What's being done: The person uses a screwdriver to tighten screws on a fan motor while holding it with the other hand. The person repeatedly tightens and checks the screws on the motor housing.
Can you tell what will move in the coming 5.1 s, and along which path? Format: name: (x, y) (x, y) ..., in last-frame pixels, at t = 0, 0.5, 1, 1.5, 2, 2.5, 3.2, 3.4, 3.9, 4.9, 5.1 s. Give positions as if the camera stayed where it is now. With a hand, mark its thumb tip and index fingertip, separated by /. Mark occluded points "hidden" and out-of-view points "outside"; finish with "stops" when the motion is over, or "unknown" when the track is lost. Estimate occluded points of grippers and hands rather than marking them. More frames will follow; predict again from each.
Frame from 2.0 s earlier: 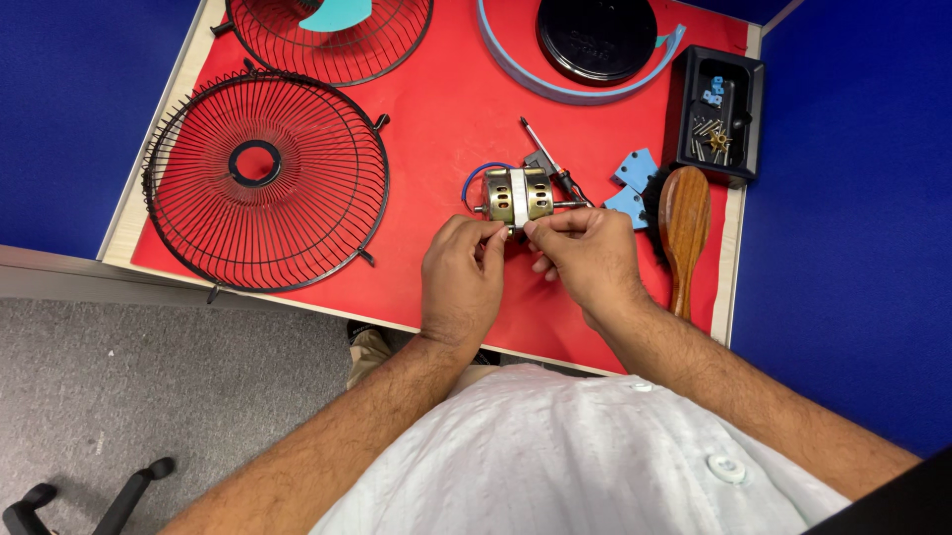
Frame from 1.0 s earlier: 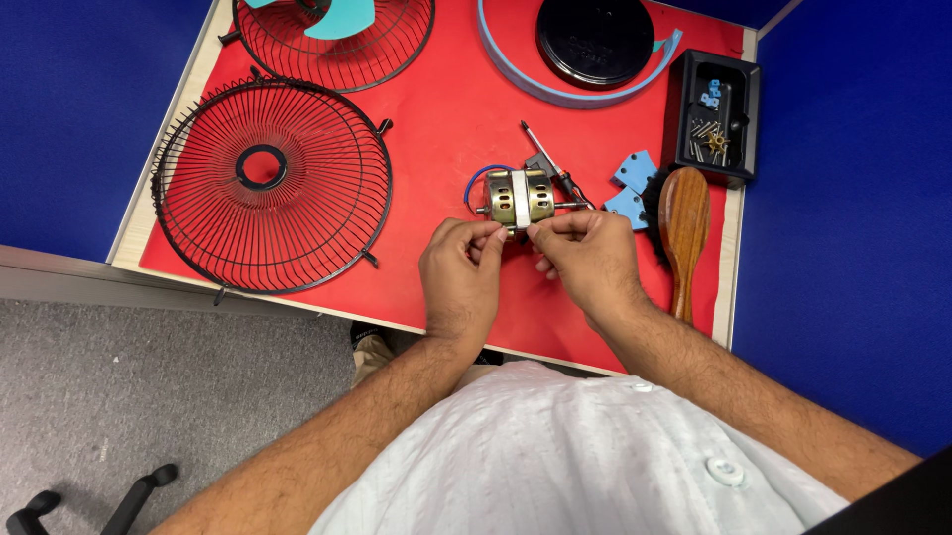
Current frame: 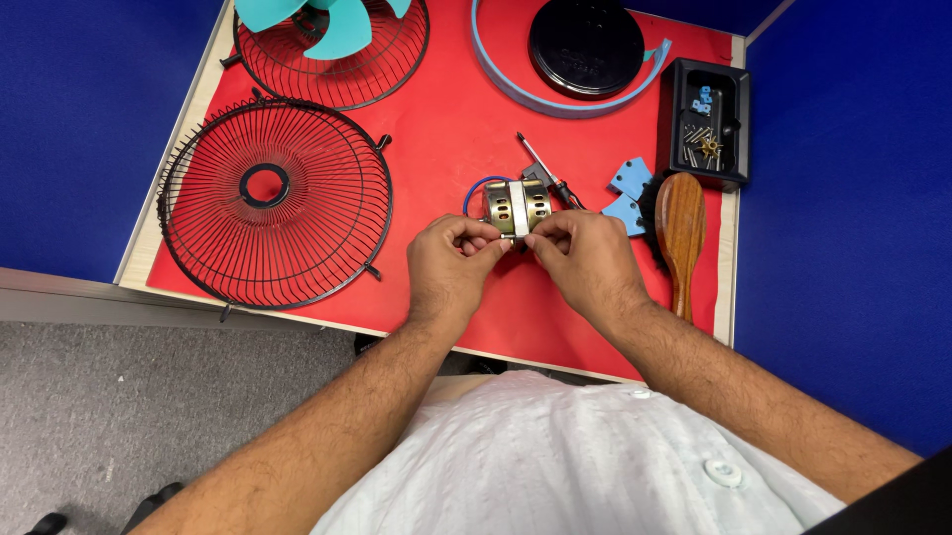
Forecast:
black-handled screwdriver: (558, 184) (558, 184) (558, 184) (558, 184) (558, 184) (567, 193) (698, 120) (657, 210) (627, 275) (619, 272) (617, 272)
left hand: (505, 245)/(495, 238) (504, 246)/(491, 237) (504, 263)/(483, 225) (511, 254)/(508, 179) (515, 255)/(517, 183) (532, 265)/(529, 176) (516, 265)/(536, 186) (511, 265)/(535, 187) (513, 271)/(535, 181) stops
right hand: (531, 242)/(536, 238) (532, 241)/(538, 239) (533, 244)/(540, 244) (527, 244)/(532, 240) (600, 201)/(604, 199) (567, 206)/(589, 187) (687, 138)/(687, 130) (663, 230)/(649, 217) (647, 284)/(645, 270) (643, 280)/(639, 267) (640, 278)/(637, 267)

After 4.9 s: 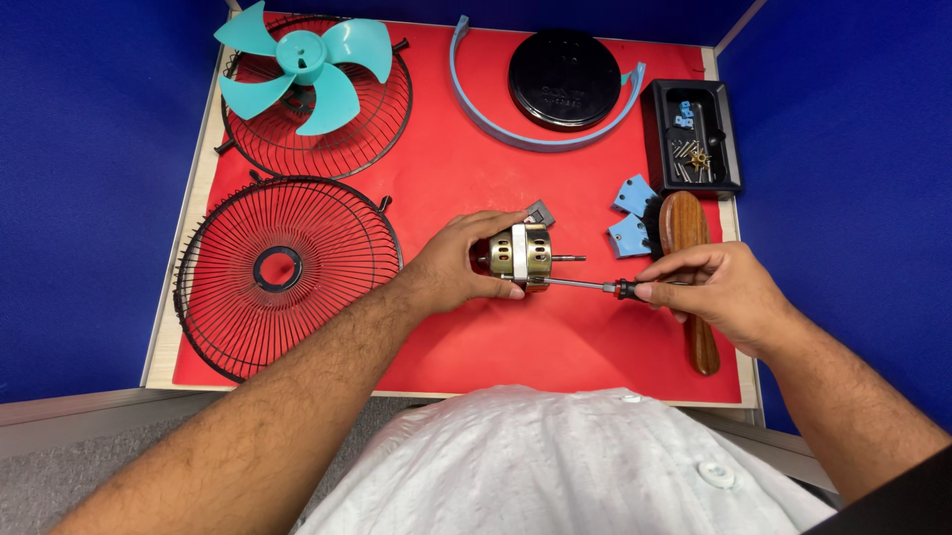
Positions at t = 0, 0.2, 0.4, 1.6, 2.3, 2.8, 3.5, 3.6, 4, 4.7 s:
right hand: (647, 293)/(642, 281) (644, 291)/(639, 281) (649, 284)/(637, 275) (663, 274)/(654, 279) (674, 269)/(667, 283) (675, 272)/(663, 277) (672, 260)/(661, 290) (677, 252)/(664, 302) (662, 293)/(655, 273) (677, 262)/(655, 288)

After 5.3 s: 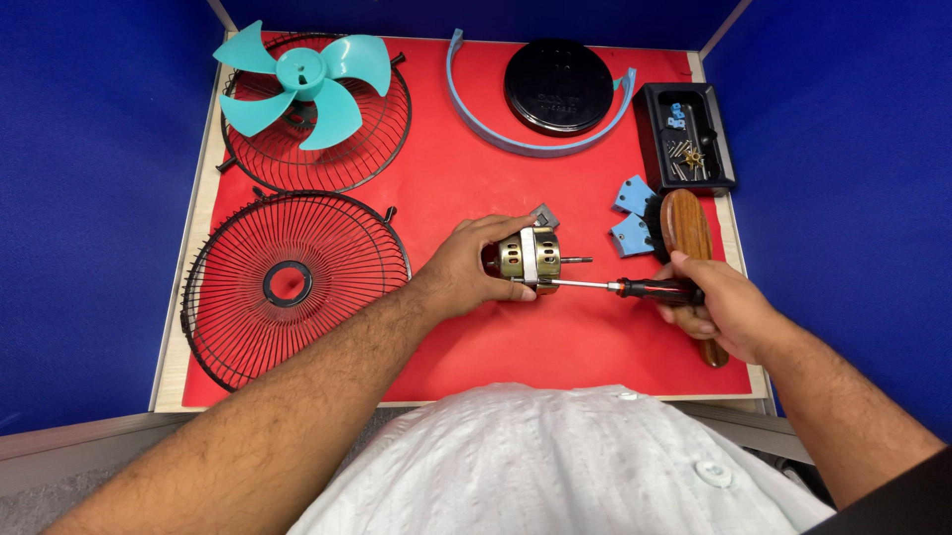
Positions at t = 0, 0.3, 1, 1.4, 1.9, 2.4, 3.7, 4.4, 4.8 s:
right hand: (674, 258)/(655, 291) (672, 279)/(662, 268) (678, 274)/(669, 263) (672, 275)/(663, 268) (673, 271)/(662, 280) (668, 265)/(667, 306) (667, 285)/(658, 282) (680, 277)/(672, 264) (682, 240)/(651, 267)

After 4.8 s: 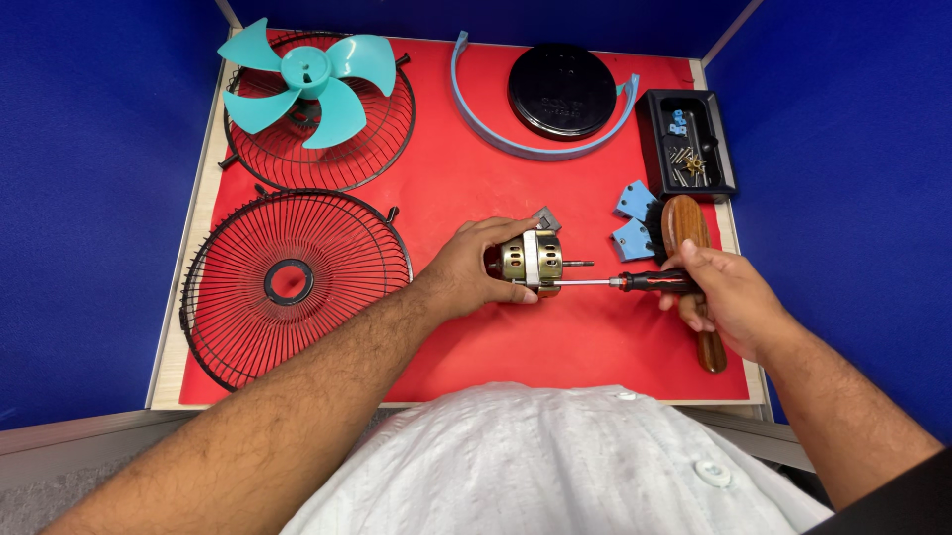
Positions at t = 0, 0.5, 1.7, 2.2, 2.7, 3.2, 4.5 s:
right hand: (684, 243)/(653, 270) (672, 261)/(649, 286) (664, 295)/(663, 281) (671, 266)/(669, 260) (674, 259)/(669, 258) (675, 256)/(672, 256) (692, 241)/(670, 261)

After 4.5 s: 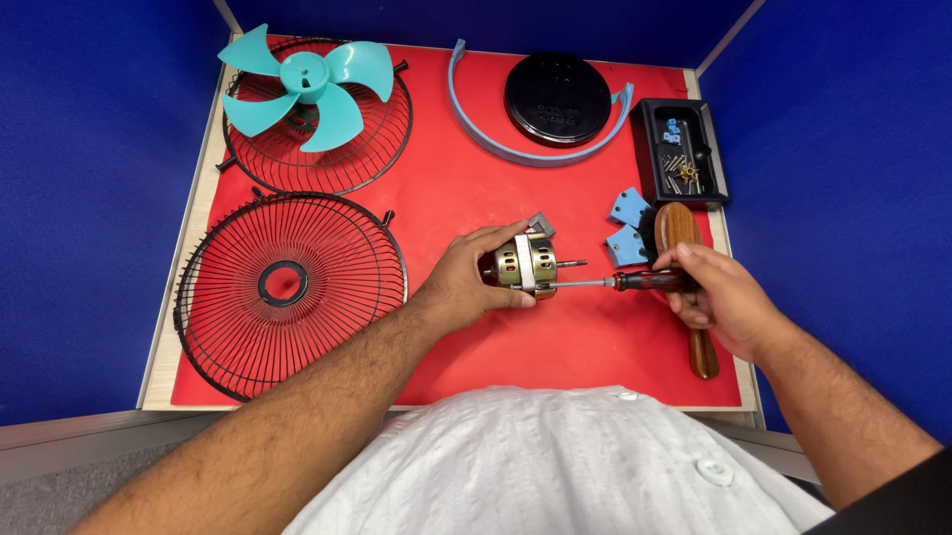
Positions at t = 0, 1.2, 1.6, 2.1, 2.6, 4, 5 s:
right hand: (685, 251)/(663, 270) (669, 249)/(667, 275) (682, 258)/(664, 240) (677, 235)/(658, 267) (673, 251)/(667, 266) (664, 270)/(660, 260) (650, 267)/(631, 280)

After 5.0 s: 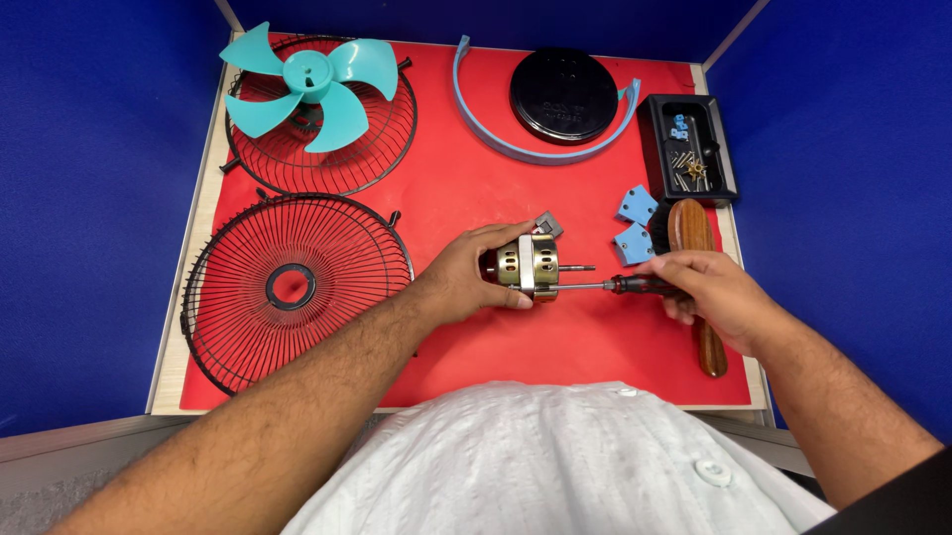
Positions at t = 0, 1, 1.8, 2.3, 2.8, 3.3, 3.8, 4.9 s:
black-handled screwdriver: (617, 284) (618, 293) (617, 288) (619, 286) (619, 282) (619, 276) (621, 275) (626, 265)
left hand: (527, 311)/(536, 223) (522, 310)/(534, 226) (526, 303)/(522, 212) (516, 295)/(532, 229) (513, 295)/(535, 230) (516, 288)/(536, 222) stops
right hand: (656, 263)/(637, 277) (658, 274)/(669, 311) (657, 283)/(652, 298) (657, 301)/(649, 281) (661, 299)/(660, 276) (668, 276)/(665, 260) (685, 257)/(671, 247) (688, 228)/(663, 247)

